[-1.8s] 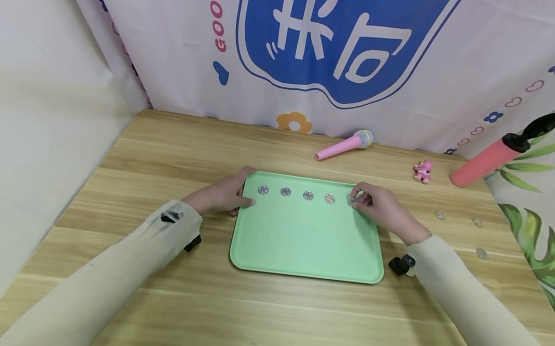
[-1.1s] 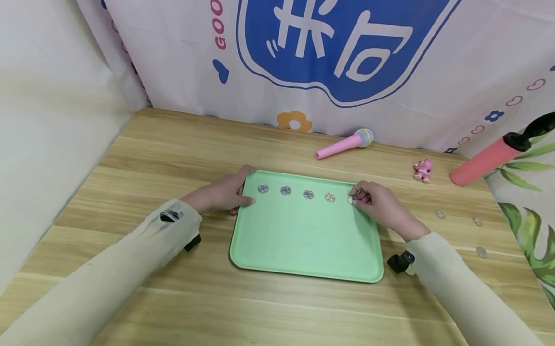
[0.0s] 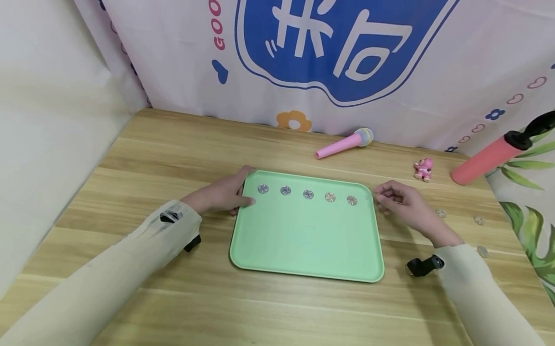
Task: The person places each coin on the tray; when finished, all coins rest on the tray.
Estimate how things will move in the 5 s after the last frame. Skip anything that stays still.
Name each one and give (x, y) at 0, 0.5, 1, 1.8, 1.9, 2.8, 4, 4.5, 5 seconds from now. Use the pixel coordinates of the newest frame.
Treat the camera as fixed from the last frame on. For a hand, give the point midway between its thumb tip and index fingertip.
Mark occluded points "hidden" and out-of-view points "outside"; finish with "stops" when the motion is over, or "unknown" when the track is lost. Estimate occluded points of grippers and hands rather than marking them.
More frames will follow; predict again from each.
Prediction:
silver coin: (441, 213) hidden hidden (440, 212) (441, 212) (440, 210) (315, 200) (283, 210) (266, 211)
right hand: (368, 195) (415, 204) (432, 209) (434, 212) (435, 212) (430, 208) (309, 201) (277, 211) (259, 211)

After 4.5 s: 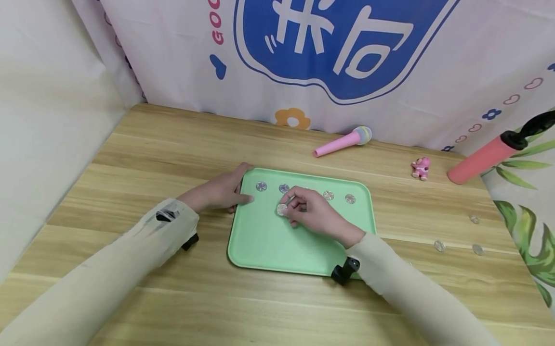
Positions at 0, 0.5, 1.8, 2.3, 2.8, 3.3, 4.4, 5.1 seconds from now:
silver coin: (282, 209) (264, 210) (259, 211) stops
right hand: (275, 209) (257, 209) (252, 210) (252, 210) (255, 208) (288, 206) (424, 234) (429, 242)

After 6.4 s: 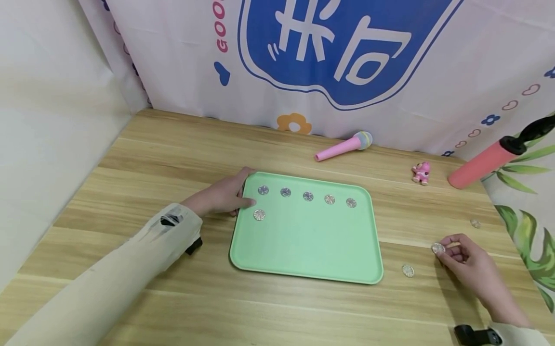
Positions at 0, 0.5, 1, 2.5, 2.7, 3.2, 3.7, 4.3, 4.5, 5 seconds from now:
silver coin: (438, 249) (435, 249) (423, 241) (299, 215) (293, 216) (287, 216) stops
right hand: (430, 248) (425, 251) (412, 239) (293, 214) (288, 215) (277, 216) (277, 218) (277, 217) (277, 217) (302, 217)

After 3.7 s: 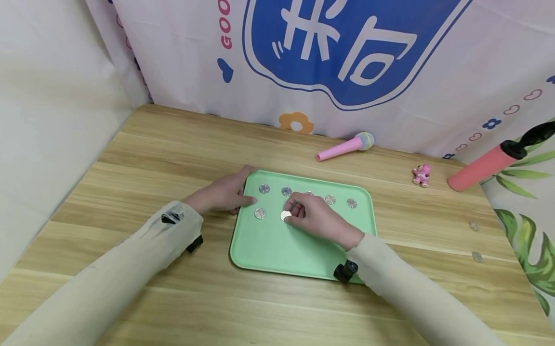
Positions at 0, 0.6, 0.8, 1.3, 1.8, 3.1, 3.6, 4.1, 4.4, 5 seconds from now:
right hand: (278, 217) (278, 216) (279, 216) (303, 216) (380, 204) (470, 223) (472, 226) (473, 228) (474, 228) (473, 223)

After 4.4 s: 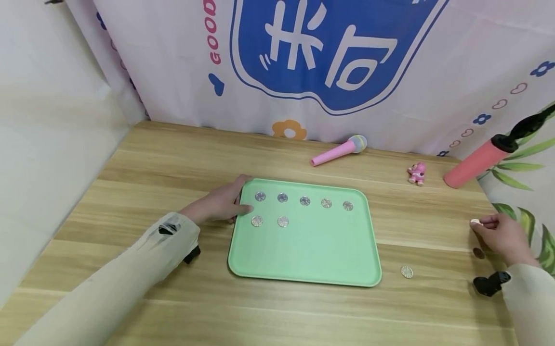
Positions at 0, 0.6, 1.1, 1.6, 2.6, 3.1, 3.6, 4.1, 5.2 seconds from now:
silver coin: (475, 222) (474, 220) (453, 210) (388, 202) (312, 219) (307, 221) stops
right hand: (472, 224) (470, 220) (444, 208) (380, 201) (305, 219) (301, 222) (300, 222) (301, 223) (324, 216)

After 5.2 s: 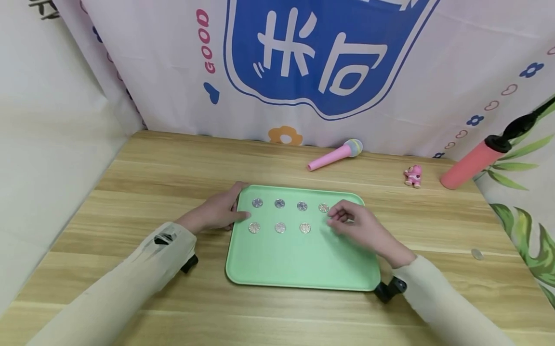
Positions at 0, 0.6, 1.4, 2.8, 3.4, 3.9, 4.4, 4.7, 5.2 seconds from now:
silver coin: (477, 254) (477, 254) (477, 254) (479, 254) (479, 252) (479, 252) (455, 241) (421, 229) (372, 223)
right hand: (321, 220) (407, 228) (480, 251) (475, 256) (476, 251) (476, 251) (446, 242) (414, 230) (368, 224)

